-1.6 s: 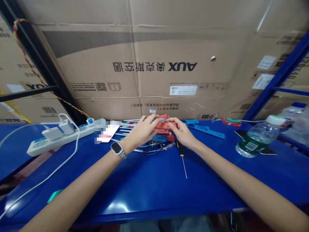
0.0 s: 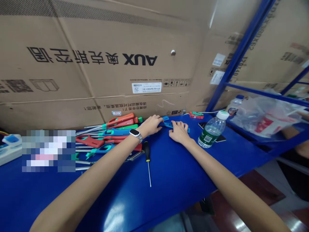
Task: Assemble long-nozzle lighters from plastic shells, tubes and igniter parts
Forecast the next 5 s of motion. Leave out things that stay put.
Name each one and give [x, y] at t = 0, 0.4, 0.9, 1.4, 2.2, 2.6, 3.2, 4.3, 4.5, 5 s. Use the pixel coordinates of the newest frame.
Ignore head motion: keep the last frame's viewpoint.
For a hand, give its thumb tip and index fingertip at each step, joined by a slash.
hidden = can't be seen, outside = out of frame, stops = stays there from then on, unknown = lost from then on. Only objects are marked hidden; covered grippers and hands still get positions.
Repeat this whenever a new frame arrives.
blue lighter shell half: [177, 128] [170, 128] [116, 170] [103, 196] stops
blue lighter shell half: hidden [166, 120] [128, 161] [119, 140] [101, 170] [123, 149] [120, 138] stops
metal tube with wired igniter: [89, 169] [89, 169] [89, 169] [89, 169] [89, 169] [89, 169] [89, 169] [90, 178] [87, 180] [84, 185]
left hand: [160, 127]/[163, 124] [161, 126]/[162, 126] [112, 174]/[111, 175] [97, 177]/[100, 169] [41, 165]/[29, 168] [73, 182]/[62, 183] [88, 168]/[83, 175] [91, 170]/[100, 165] [88, 169]/[99, 164] [95, 171]/[100, 169]
right hand: [171, 131]/[171, 122] [168, 129]/[165, 123] [124, 161]/[113, 158] [117, 151]/[115, 144] [111, 180]/[117, 172] [123, 153]/[126, 148] [120, 143]/[122, 135] [128, 159]/[129, 159] [124, 160]/[123, 161] [125, 171]/[122, 169]

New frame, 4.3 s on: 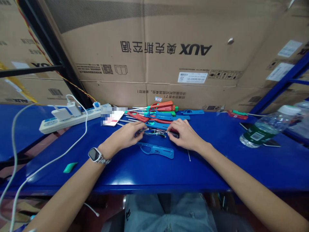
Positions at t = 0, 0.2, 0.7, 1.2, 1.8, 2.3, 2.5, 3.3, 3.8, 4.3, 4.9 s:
metal tube with wired igniter: [151, 133] [151, 133] [150, 134] [149, 135] [148, 135] [147, 135] [147, 135] [146, 138] stops
left hand: [142, 133]/[147, 132] [141, 132]/[147, 132] [147, 134]/[148, 135] [147, 131]/[139, 140] [148, 135]/[146, 140] [146, 136]/[152, 131] [147, 137]/[153, 132] [148, 140]/[146, 141] [149, 141]/[149, 142] stops
right hand: [169, 134]/[169, 134] [167, 133]/[165, 134] [166, 141]/[164, 139] [157, 145]/[158, 143] [153, 140]/[153, 138] [156, 134]/[153, 135] [156, 134]/[152, 135] [151, 141]/[150, 141] [151, 141]/[150, 142] [151, 141]/[150, 141] [151, 141]/[152, 143]

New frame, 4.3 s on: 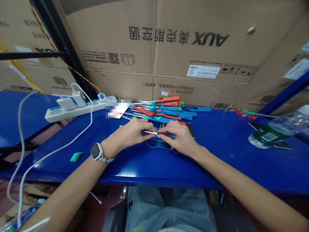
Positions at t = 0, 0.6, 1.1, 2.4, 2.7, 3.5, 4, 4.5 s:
blue lighter shell half: [162, 144] [162, 144] [162, 144] [162, 144] [162, 144] [162, 142] [165, 141] [169, 142]
metal tube with wired igniter: [154, 133] [154, 133] [155, 132] [154, 133] [152, 134] [154, 136] [159, 136] [161, 136]
left hand: [156, 134]/[155, 136] [156, 133]/[157, 134] [158, 133]/[158, 135] [150, 132]/[151, 133] [152, 138]/[153, 135] [156, 144]/[155, 147] [160, 145]/[161, 145] [161, 143]/[158, 147]
right hand: [157, 135]/[157, 135] [158, 135]/[159, 137] [158, 136]/[159, 138] [165, 144]/[164, 144] [164, 142]/[165, 143] [166, 144]/[161, 144] [168, 144]/[161, 142] [171, 137]/[168, 137]

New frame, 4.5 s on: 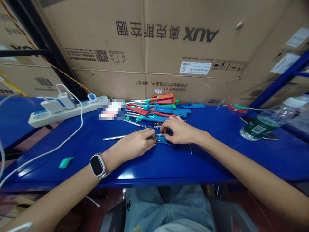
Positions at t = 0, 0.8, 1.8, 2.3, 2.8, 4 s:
blue lighter shell half: [163, 140] [162, 141] [163, 142] [162, 142] [160, 140] [156, 140]
left hand: [156, 142]/[154, 146] [156, 143]/[153, 146] [158, 142]/[158, 141] [157, 143]/[159, 135] [151, 135]/[153, 137] [145, 135]/[147, 138]
right hand: [166, 136]/[163, 135] [166, 140]/[164, 142] [168, 143]/[161, 143] [170, 146]/[160, 141] [170, 143]/[161, 140] [158, 135]/[158, 141]

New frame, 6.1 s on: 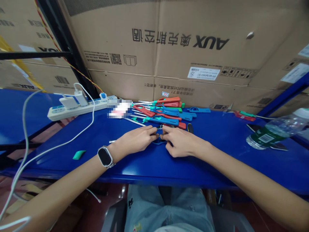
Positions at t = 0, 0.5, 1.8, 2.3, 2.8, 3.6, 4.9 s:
blue lighter shell half: [162, 140] [160, 141] [164, 136] [170, 137] stops
metal tube with wired igniter: [159, 136] [154, 137] [155, 132] stops
left hand: [151, 140]/[156, 139] [146, 140]/[153, 138] [146, 136]/[153, 132] [150, 116]/[155, 116] [154, 117]/[160, 106] [146, 116]/[146, 117] [166, 124]/[161, 125]
right hand: [167, 143]/[164, 145] [168, 143]/[163, 145] [171, 134]/[163, 132] [168, 115]/[167, 114] [173, 116]/[170, 115] [175, 116]/[170, 116] [166, 119]/[167, 120]

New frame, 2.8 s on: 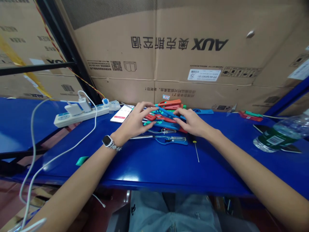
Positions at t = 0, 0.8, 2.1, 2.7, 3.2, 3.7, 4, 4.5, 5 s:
small green plastic trigger: hidden hidden [167, 127] [164, 126] [164, 135] [163, 138] [164, 138] stops
left hand: [155, 121]/[160, 109] [146, 120]/[147, 121] [166, 128]/[162, 129] [167, 129]/[159, 132] [161, 133]/[163, 134] [159, 136]/[160, 138] [158, 136]/[158, 138] [161, 137]/[161, 140] [161, 142]/[162, 139]
right hand: [174, 119]/[171, 118] [176, 119]/[171, 119] [166, 122]/[167, 123] [164, 123]/[162, 125] [168, 131]/[166, 132] [172, 138]/[169, 135] [172, 138]/[169, 137] [171, 138]/[170, 139] [166, 139]/[163, 137]

